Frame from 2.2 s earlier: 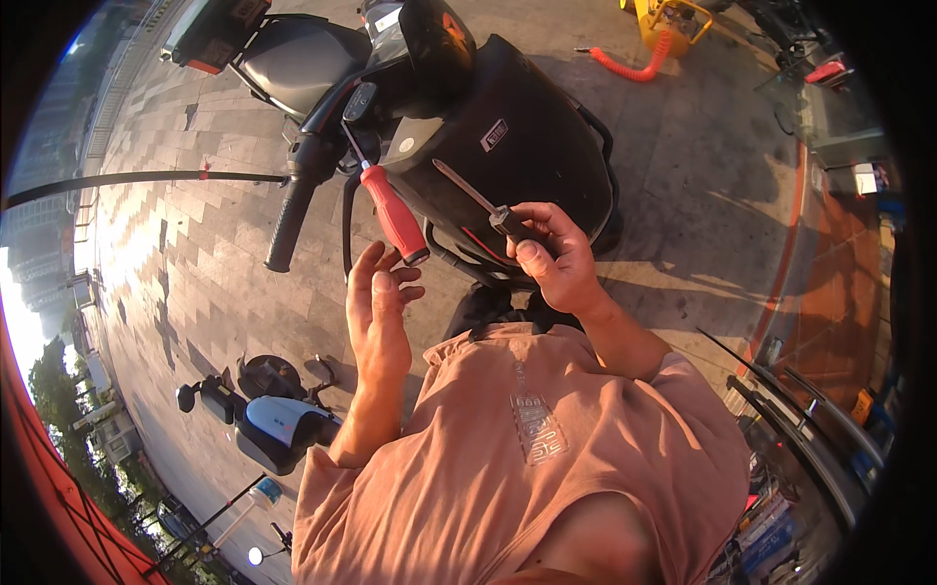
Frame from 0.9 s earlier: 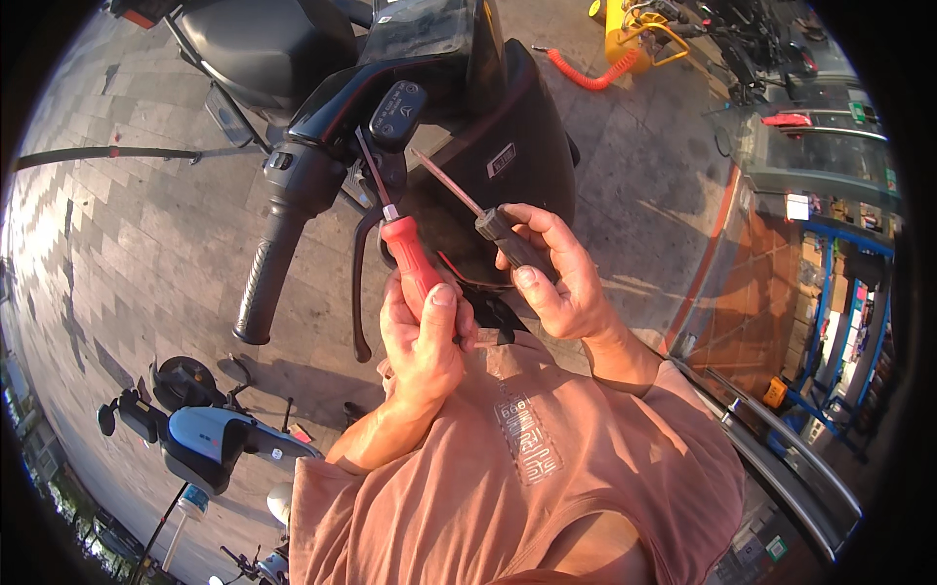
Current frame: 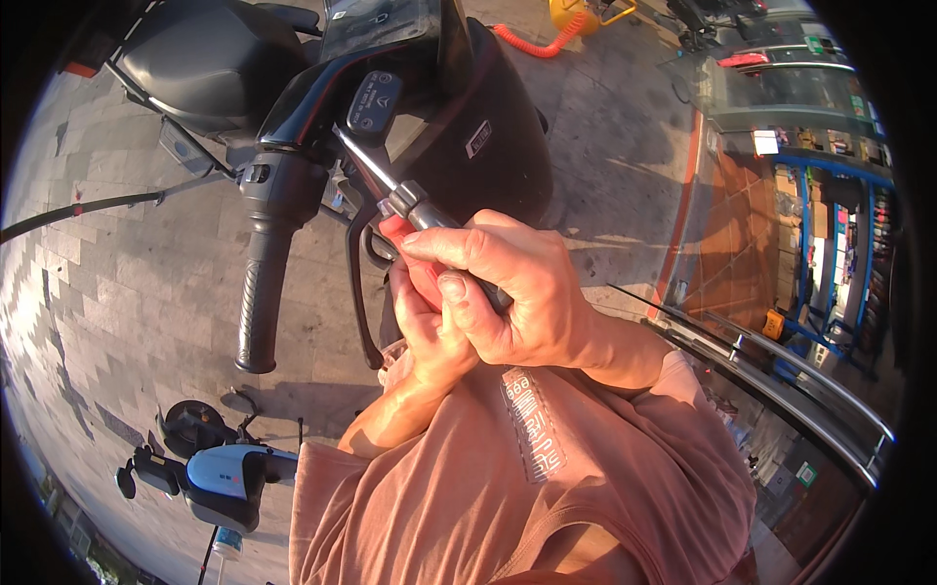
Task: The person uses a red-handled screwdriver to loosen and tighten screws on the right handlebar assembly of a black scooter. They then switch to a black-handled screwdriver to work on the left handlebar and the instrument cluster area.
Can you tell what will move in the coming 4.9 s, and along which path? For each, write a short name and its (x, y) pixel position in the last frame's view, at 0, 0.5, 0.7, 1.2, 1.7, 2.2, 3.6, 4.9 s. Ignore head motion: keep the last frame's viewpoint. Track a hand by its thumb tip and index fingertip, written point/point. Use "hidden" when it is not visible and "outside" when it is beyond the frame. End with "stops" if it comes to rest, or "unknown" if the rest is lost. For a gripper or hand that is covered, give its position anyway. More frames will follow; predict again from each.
red-handled screwdriver: (401, 237) (418, 236) (418, 241) (418, 241) (418, 241) (418, 241) (394, 248) (386, 226)
black-handled screwdriver: (414, 205) (549, 265) (570, 270) (543, 309) (498, 292) (489, 299) (539, 237) (392, 204)
left hand: (459, 287)/(426, 241) (435, 296)/(438, 253) (447, 293)/(464, 280) (371, 274)/(387, 267) (446, 327)/(447, 312) (444, 340)/(428, 314) (393, 264)/(411, 248) (487, 283)/(442, 238)
right hand: (449, 280)/(420, 239) (610, 310)/(567, 250) (607, 297)/(572, 268) (560, 318)/(542, 300) (526, 291)/(502, 281) (527, 282)/(495, 277) (576, 282)/(555, 231) (437, 298)/(430, 269)

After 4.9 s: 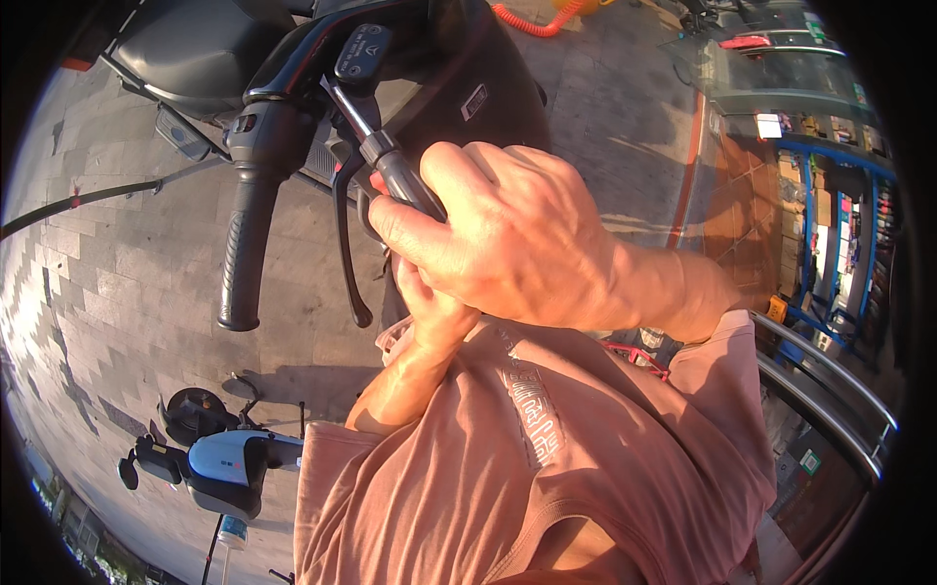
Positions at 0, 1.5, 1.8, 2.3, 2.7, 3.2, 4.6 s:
red-handled screwdriver: (378, 181) hidden hidden hidden hidden (386, 203) (321, 226)
black-handled screwdriver: (382, 152) (360, 149) (358, 155) (369, 150) (371, 151) (384, 136) (369, 159)
right hand: (430, 251)/(421, 217) (395, 252)/(388, 206) (354, 249)/(369, 115) (358, 207)/(374, 158) (371, 210)/(386, 145) (385, 182)/(393, 140) (375, 207)/(371, 161)

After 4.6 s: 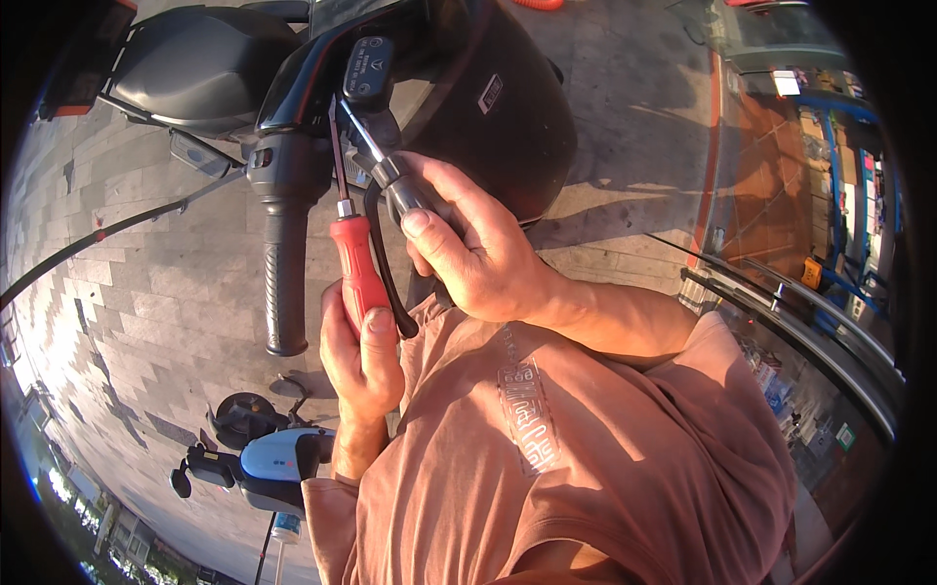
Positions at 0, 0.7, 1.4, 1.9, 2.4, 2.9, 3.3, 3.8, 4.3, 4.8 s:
right hand: (404, 223)/(394, 174) (398, 230)/(389, 174) (399, 231)/(388, 172) (398, 216)/(389, 156) (400, 232)/(404, 155) (403, 199)/(401, 189) (403, 195)/(405, 194) (402, 212)/(407, 195) stops

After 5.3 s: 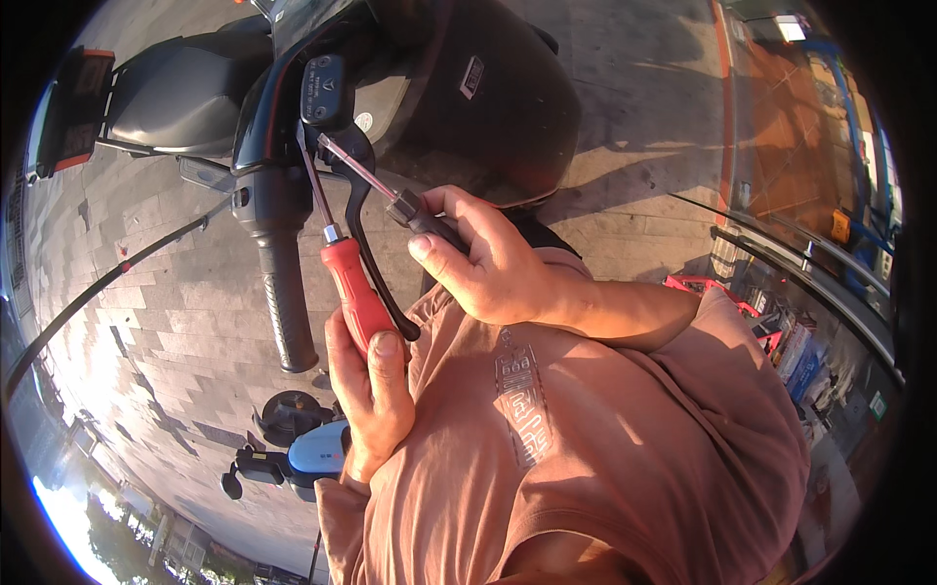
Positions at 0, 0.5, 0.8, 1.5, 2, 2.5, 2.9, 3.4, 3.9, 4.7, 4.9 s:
red-handled screwdriver: (346, 266) (409, 253) (437, 220) (417, 205) (415, 195) (409, 189) (407, 193) (402, 200) (410, 196) (406, 222) (422, 194)
black-handled screwdriver: (406, 209) (454, 248) (473, 201) (449, 176) (443, 167) (440, 158) (430, 167) (427, 174) (435, 172) (442, 219) (457, 180)
left hand: (387, 335)/(370, 298) (466, 340)/(435, 274) (261, 229)/(208, 184) (254, 131)/(227, 109) (239, 130)/(225, 102) (236, 128)/(224, 101) (232, 134)/(219, 103) (218, 138)/(207, 107) (228, 146)/(209, 98) (258, 151)/(236, 96) (258, 148)/(239, 94)
right hand: (410, 247)/(410, 224) (473, 334)/(445, 256) (503, 279)/(471, 216) (470, 254)/(448, 180) (471, 239)/(448, 193) (461, 241)/(435, 192) (465, 241)/(443, 189) (457, 248)/(438, 190) (468, 251)/(448, 194) (468, 259)/(458, 211) (491, 225)/(478, 181)

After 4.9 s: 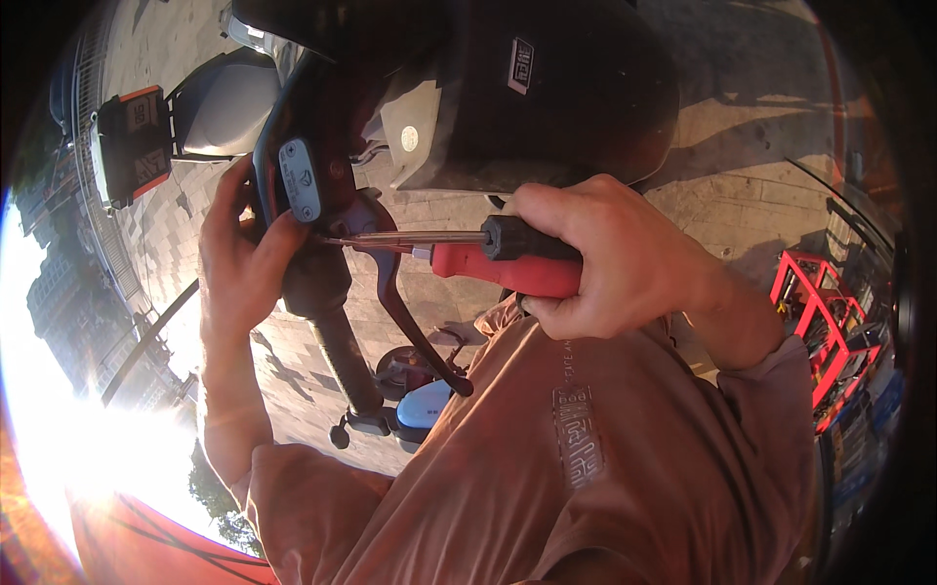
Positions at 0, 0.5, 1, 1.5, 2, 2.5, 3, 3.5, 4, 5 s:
red-handled screwdriver: (457, 260) (451, 194) (451, 192) (454, 189) (469, 185) (447, 177) (446, 167) (459, 196) (465, 223) (514, 175)
black-handled screwdriver: (498, 237) (470, 149) (474, 149) (485, 141) (511, 139) (480, 126) (478, 112) (492, 141) (522, 172) (627, 133)
left hand: (292, 214)/(260, 156) (294, 215)/(263, 155) (289, 210)/(262, 153) (302, 202)/(270, 148) (318, 203)/(277, 149) (328, 372)/(258, 306) (472, 150)/(484, 115) (486, 178)/(521, 161) (491, 214)/(519, 191) (551, 165)/(571, 152)
right hand: (541, 286)/(522, 240) (548, 198)/(508, 154) (534, 193)/(524, 152) (528, 195)/(520, 150) (535, 200)/(523, 145) (510, 194)/(498, 139) (507, 188)/(496, 133) (516, 229)/(514, 171) (531, 263)/(519, 202) (620, 221)/(621, 155)

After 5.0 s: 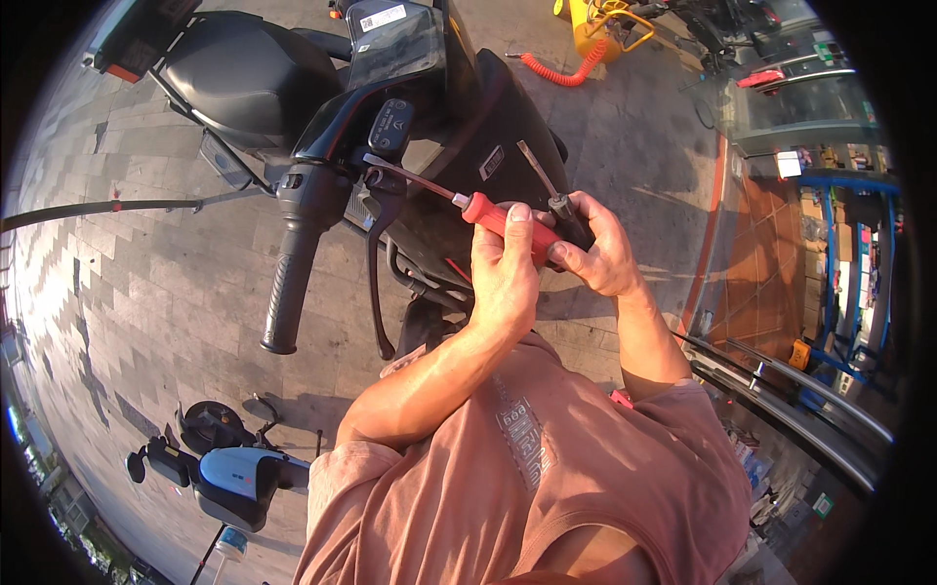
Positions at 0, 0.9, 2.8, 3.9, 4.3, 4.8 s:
red-handled screwdriver: (480, 211) (415, 266) (390, 231) (396, 228) (418, 266) (415, 263)
black-handled screwdriver: (561, 206) (498, 269) (387, 214) (403, 214) (431, 164) (426, 212)
left hand: (511, 209)/(519, 211) (436, 284)/(434, 247) (466, 278)/(437, 234) (457, 309)/(437, 275) (463, 288)/(441, 257) (461, 289)/(437, 249)
right hand: (544, 251)/(547, 223) (500, 305)/(490, 272) (390, 255)/(397, 191) (427, 237)/(402, 214) (423, 217)/(430, 172) (445, 246)/(443, 215)

